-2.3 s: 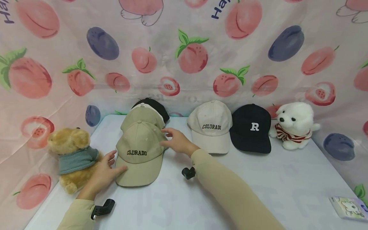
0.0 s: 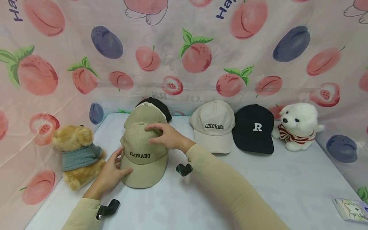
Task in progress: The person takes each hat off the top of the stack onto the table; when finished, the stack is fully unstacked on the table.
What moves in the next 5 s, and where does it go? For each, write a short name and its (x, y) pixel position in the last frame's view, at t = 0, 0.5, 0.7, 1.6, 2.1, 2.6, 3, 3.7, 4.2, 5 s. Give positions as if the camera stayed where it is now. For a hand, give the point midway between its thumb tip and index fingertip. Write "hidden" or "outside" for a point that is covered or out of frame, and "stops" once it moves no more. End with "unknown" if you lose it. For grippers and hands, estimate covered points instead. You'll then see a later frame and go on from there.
khaki COLORADO cap: (144, 155) (145, 155) (145, 155) (149, 153) (153, 148) (156, 147) (163, 147) (180, 152) (192, 156) (210, 162)
left hand: (129, 158) (129, 158) (130, 159) (132, 160) (136, 160) (139, 160) (145, 164) (163, 172) (173, 176) (190, 178)
right hand: (148, 135) (148, 136) (149, 136) (153, 133) (156, 127) (162, 125) (170, 125) (190, 127) (203, 131) (228, 138)

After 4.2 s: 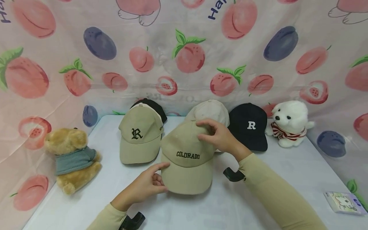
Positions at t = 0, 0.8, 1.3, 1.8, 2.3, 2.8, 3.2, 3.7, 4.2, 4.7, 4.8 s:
khaki COLORADO cap: (188, 155) (206, 161) (216, 161) (226, 163) (234, 165) (243, 168) (249, 169) (257, 170) (263, 169) (262, 166) (262, 165)
left hand: (169, 176) (186, 177) (196, 176) (207, 176) (215, 176) (224, 179) (230, 181) (239, 183) (245, 183) (244, 176) (243, 175)
right hand: (198, 130) (222, 136) (233, 137) (243, 137) (253, 138) (260, 139) (265, 139) (273, 139) (275, 138) (272, 135) (272, 135)

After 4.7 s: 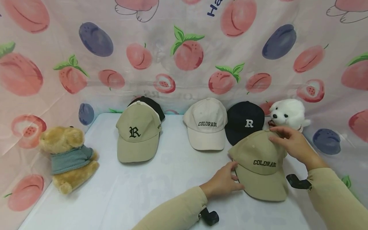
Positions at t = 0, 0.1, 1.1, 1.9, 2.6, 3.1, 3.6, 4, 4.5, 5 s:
khaki COLORADO cap: (260, 164) (260, 163) (261, 162) (266, 167) stops
left hand: (242, 174) (241, 173) (246, 175) (253, 182) (238, 171) (216, 157) (190, 150) (172, 147) (152, 147) (136, 146)
right hand: (270, 133) (270, 133) (270, 132) (274, 136) (281, 129) (271, 127) (259, 130) (242, 134) (227, 135) (218, 135)

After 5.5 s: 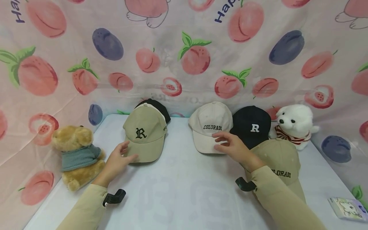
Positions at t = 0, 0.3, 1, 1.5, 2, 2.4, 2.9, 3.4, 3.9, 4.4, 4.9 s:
khaki cap with gothic R: (145, 134) (145, 134) (145, 133) (144, 135) (145, 138) (144, 141) (145, 143) (147, 145) (147, 146) (149, 148) (151, 149)
right hand: (214, 141) (209, 142) (197, 140) (190, 140) (184, 141) (179, 139) (171, 135) (163, 131) (157, 131) (158, 133) (161, 133)

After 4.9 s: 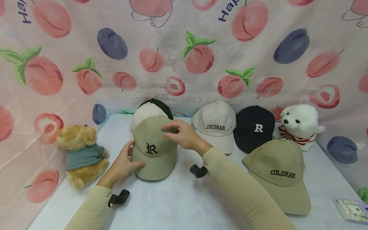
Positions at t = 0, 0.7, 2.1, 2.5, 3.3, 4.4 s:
khaki cap with gothic R: (155, 149) (167, 150) (197, 159) (206, 161) (219, 167) (230, 170)
left hand: (142, 150) (152, 153) (180, 163) (189, 165) (200, 171) (210, 176)
right hand: (164, 132) (179, 129) (212, 134) (220, 136) (234, 142) (243, 143)

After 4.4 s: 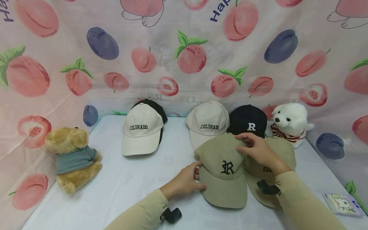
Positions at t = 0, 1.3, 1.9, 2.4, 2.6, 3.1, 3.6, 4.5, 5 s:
khaki cap with gothic R: (224, 169) (231, 170) (232, 171) (230, 168) stops
left hand: (205, 175) (214, 178) (211, 177) (205, 172) (201, 169) (186, 162) (166, 156) (135, 142) (132, 139)
right hand: (237, 142) (243, 141) (244, 140) (244, 136) (241, 136) (227, 134) (209, 135) (181, 136) (172, 139)

